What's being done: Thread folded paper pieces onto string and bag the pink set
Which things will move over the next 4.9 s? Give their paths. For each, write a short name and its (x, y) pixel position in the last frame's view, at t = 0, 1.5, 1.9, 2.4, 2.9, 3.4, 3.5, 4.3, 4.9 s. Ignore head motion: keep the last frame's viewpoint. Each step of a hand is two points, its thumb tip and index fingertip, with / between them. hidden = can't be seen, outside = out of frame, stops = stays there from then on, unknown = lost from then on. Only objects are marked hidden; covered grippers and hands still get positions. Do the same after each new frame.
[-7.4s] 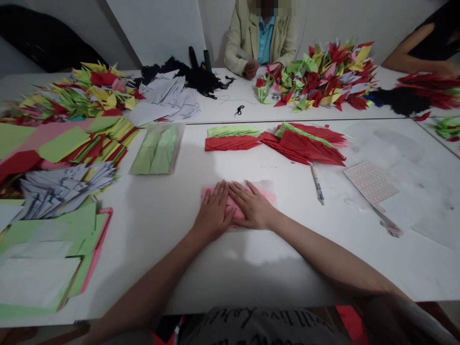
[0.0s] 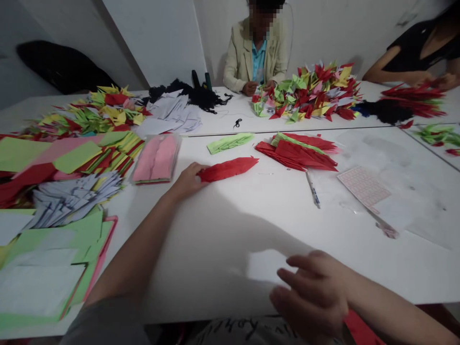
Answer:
red folded papers on string: (229, 170) (245, 189) (245, 167) (244, 169) (242, 185) (241, 189) (244, 194) (247, 200) (248, 201)
left hand: (209, 182)/(211, 170) (241, 195)/(254, 186) (251, 194)/(245, 168) (243, 182)/(242, 168) (232, 209)/(244, 185) (211, 202)/(243, 203) (217, 215)/(245, 209) (227, 204)/(226, 195) (216, 219)/(214, 198)
right hand: (274, 294)/(269, 301) (285, 171)/(287, 166) (260, 167)/(264, 166) (249, 175)/(253, 181) (280, 155)/(286, 162) (283, 153)/(288, 160) (284, 151)/(289, 159) (284, 186)/(295, 196) (307, 180)/(310, 177)

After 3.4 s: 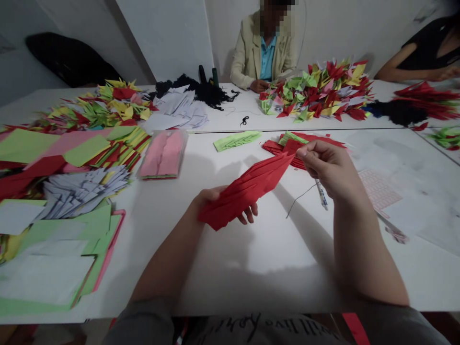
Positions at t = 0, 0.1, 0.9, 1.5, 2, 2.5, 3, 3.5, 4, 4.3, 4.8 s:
red folded papers on string: (252, 187) (254, 192) (254, 198) (255, 199) (254, 200) (254, 202) (258, 200) (260, 197) stops
left hand: (221, 199)/(252, 201) (228, 212)/(254, 207) (234, 201)/(233, 192) (223, 216)/(221, 195) (221, 215)/(220, 193) (224, 218)/(221, 193) (225, 214)/(221, 190) (237, 228)/(227, 200) (239, 237)/(225, 201) stops
right hand: (297, 151)/(302, 159) (299, 149)/(303, 158) (293, 186)/(304, 196) (316, 179)/(319, 177) (240, 214)/(232, 187) (237, 222)/(228, 191) (248, 212)/(242, 186) (231, 223)/(225, 203) (222, 218)/(220, 196) (221, 216)/(223, 195) (224, 211)/(221, 193)

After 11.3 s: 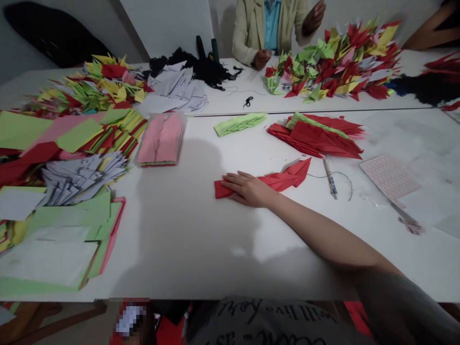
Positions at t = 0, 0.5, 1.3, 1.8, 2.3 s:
right hand: (230, 197)/(221, 184) (230, 197)/(221, 184) (228, 206)/(221, 181) (221, 194)/(229, 199) (220, 200)/(228, 203)

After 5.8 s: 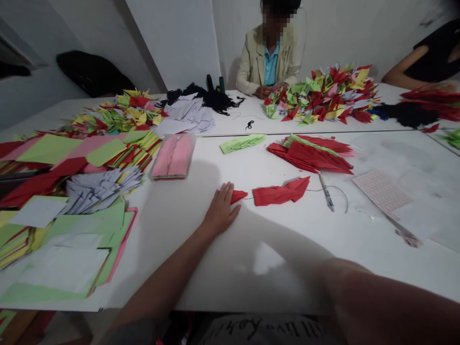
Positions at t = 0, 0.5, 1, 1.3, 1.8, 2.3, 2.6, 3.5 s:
left hand: (239, 205)/(234, 186) (238, 204)/(230, 181) (222, 205)/(222, 182) (226, 205)/(224, 180) (217, 200)/(227, 195) (227, 204)/(231, 187) (225, 201)/(226, 182) (218, 206)/(221, 205)

